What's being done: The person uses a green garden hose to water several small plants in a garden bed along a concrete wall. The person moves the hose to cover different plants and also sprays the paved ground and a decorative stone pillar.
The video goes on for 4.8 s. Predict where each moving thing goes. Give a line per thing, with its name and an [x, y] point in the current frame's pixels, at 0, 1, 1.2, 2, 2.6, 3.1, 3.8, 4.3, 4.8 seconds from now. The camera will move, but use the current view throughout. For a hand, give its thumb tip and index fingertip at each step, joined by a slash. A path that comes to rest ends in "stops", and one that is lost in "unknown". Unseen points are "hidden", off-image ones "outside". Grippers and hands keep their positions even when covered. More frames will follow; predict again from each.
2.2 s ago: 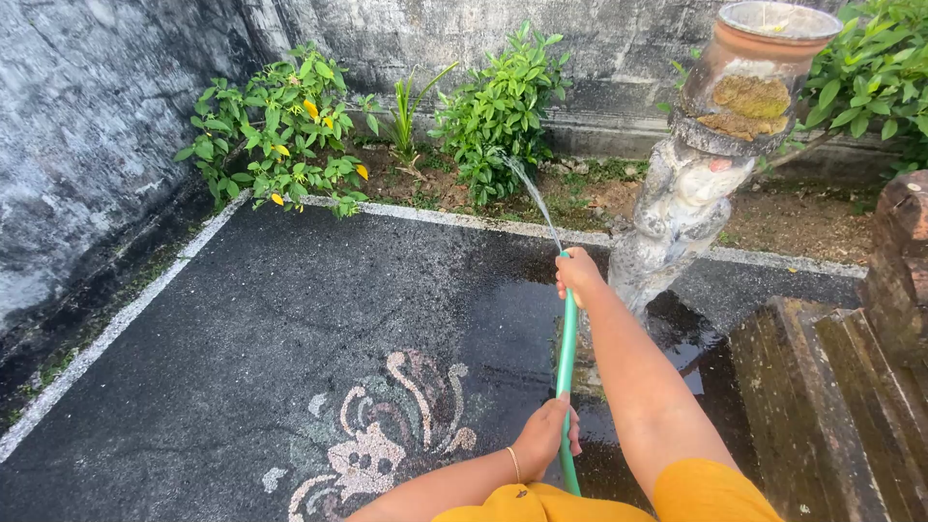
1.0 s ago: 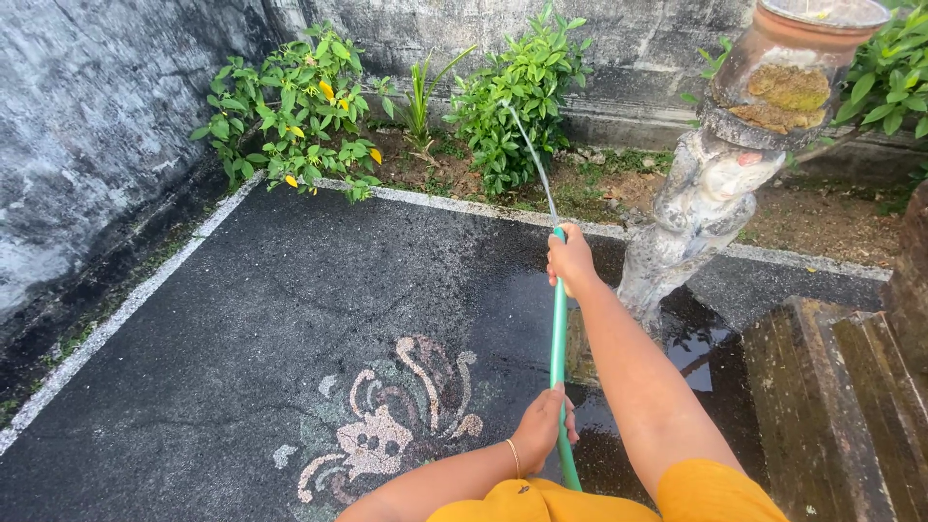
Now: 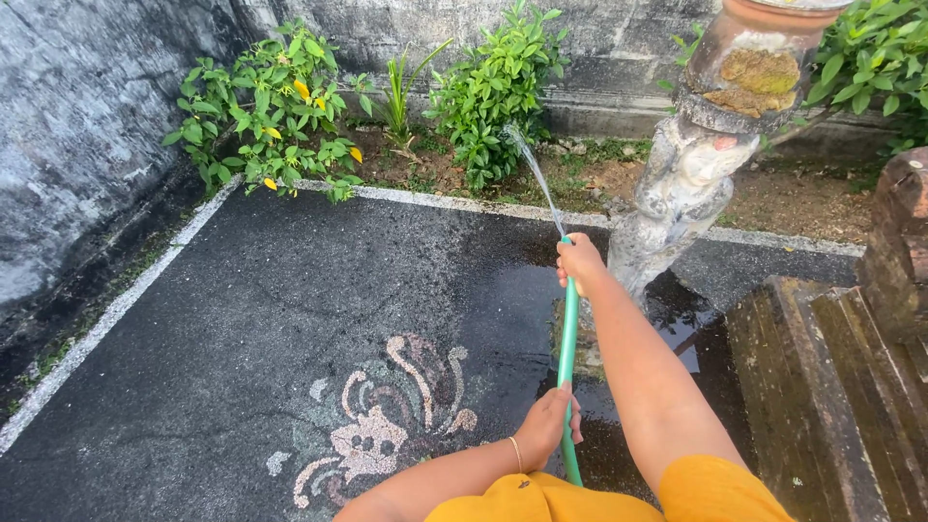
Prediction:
green garden hose: [567, 348] [559, 352] [546, 349] [533, 346] stops
left hand: [568, 381]/[576, 410] [561, 384]/[570, 413] [550, 384]/[562, 411] [537, 381]/[550, 409] stops
right hand: [562, 247]/[558, 245] [543, 254]/[541, 250] [516, 249]/[514, 245] [509, 247]/[506, 245] [503, 244]/[502, 240] [500, 244]/[497, 242] [503, 247]/[503, 243] stops

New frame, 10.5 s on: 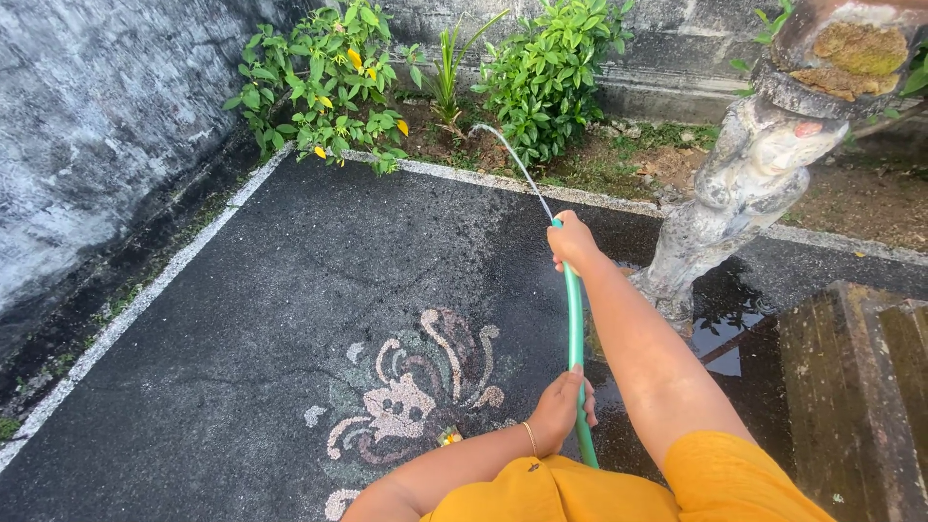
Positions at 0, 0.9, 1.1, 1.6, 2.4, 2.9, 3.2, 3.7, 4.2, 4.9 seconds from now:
green garden hose: [576, 332] [576, 332] [576, 333] [577, 334] [580, 332] [549, 321] stops
left hand: [578, 365]/[590, 393] [579, 366]/[590, 393] [578, 365]/[590, 394] [579, 367]/[590, 395] [581, 366]/[591, 396] [557, 353]/[574, 376] stops
right hand: [553, 228]/[554, 224] [553, 230]/[553, 225] [553, 231]/[553, 226] [553, 232]/[553, 228] [557, 234]/[556, 230] [505, 210]/[506, 207] [498, 214]/[496, 211] [484, 210]/[484, 207] [495, 221]/[492, 220] [497, 219]/[494, 216]

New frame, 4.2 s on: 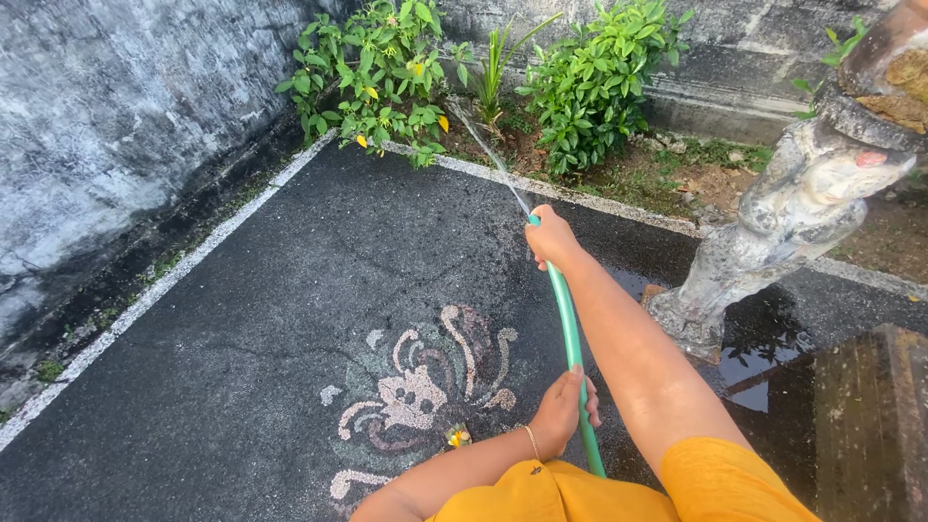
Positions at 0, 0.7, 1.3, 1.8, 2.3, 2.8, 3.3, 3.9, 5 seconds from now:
green garden hose: [570, 331] [572, 330] [564, 324] [575, 327] [608, 350] [615, 355] [586, 336] [577, 329] [596, 274]
left hand: [578, 366]/[593, 392] [580, 364]/[594, 391] [572, 356]/[589, 382] [583, 359]/[597, 387] [606, 382]/[613, 412] [611, 386]/[616, 416] [592, 368]/[606, 395] [585, 359]/[600, 384] [594, 291]/[614, 316]
right hand: [531, 226]/[529, 224] [534, 224]/[531, 221] [524, 213]/[524, 208] [544, 219]/[545, 216] [610, 250]/[607, 246] [630, 253]/[628, 251] [554, 223]/[551, 219] [529, 218]/[528, 211] [573, 146]/[577, 143]

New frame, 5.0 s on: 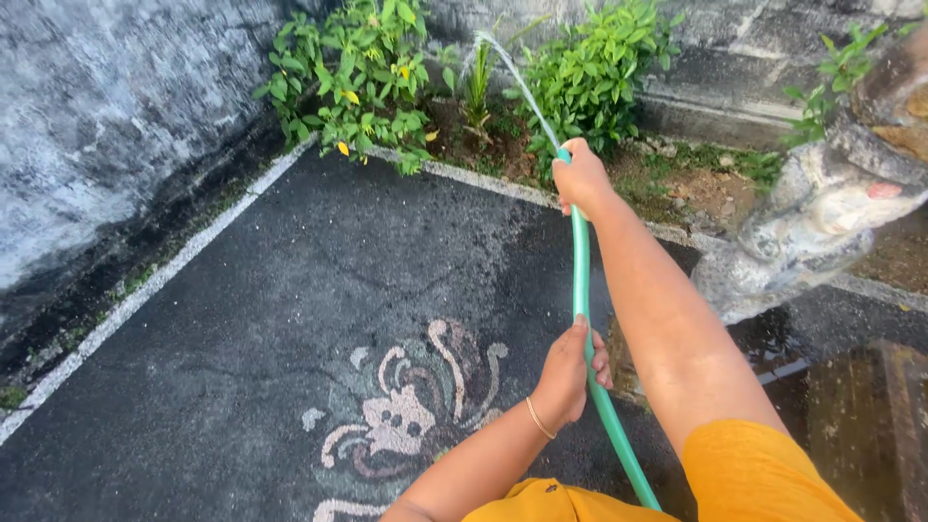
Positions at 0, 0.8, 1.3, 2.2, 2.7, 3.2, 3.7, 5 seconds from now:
green garden hose: [581, 297] [576, 276] [576, 277] [571, 279] [576, 274] stops
left hand: [580, 316]/[601, 342] [586, 307]/[605, 328] [589, 306]/[605, 332] [593, 302]/[606, 315] [600, 296]/[611, 319] [605, 295]/[614, 322] [609, 301]/[614, 324] [614, 312]/[619, 322]
right hand: [559, 162]/[562, 158] [537, 185]/[535, 184] [535, 193]/[533, 192] [529, 192]/[528, 189] [536, 190]/[535, 186] stops

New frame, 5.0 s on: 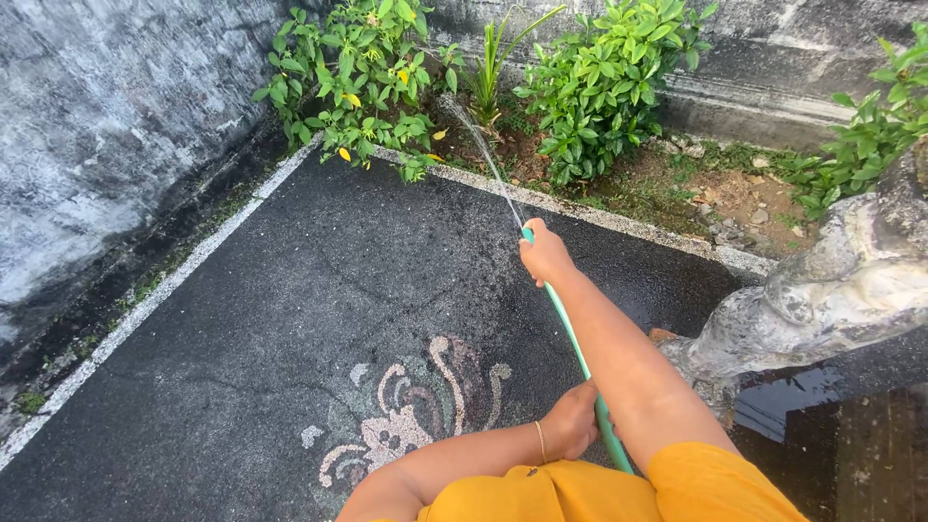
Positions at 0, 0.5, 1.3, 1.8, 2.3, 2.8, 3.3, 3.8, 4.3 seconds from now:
left hand: [608, 388]/[612, 402] [606, 374]/[613, 402] stops

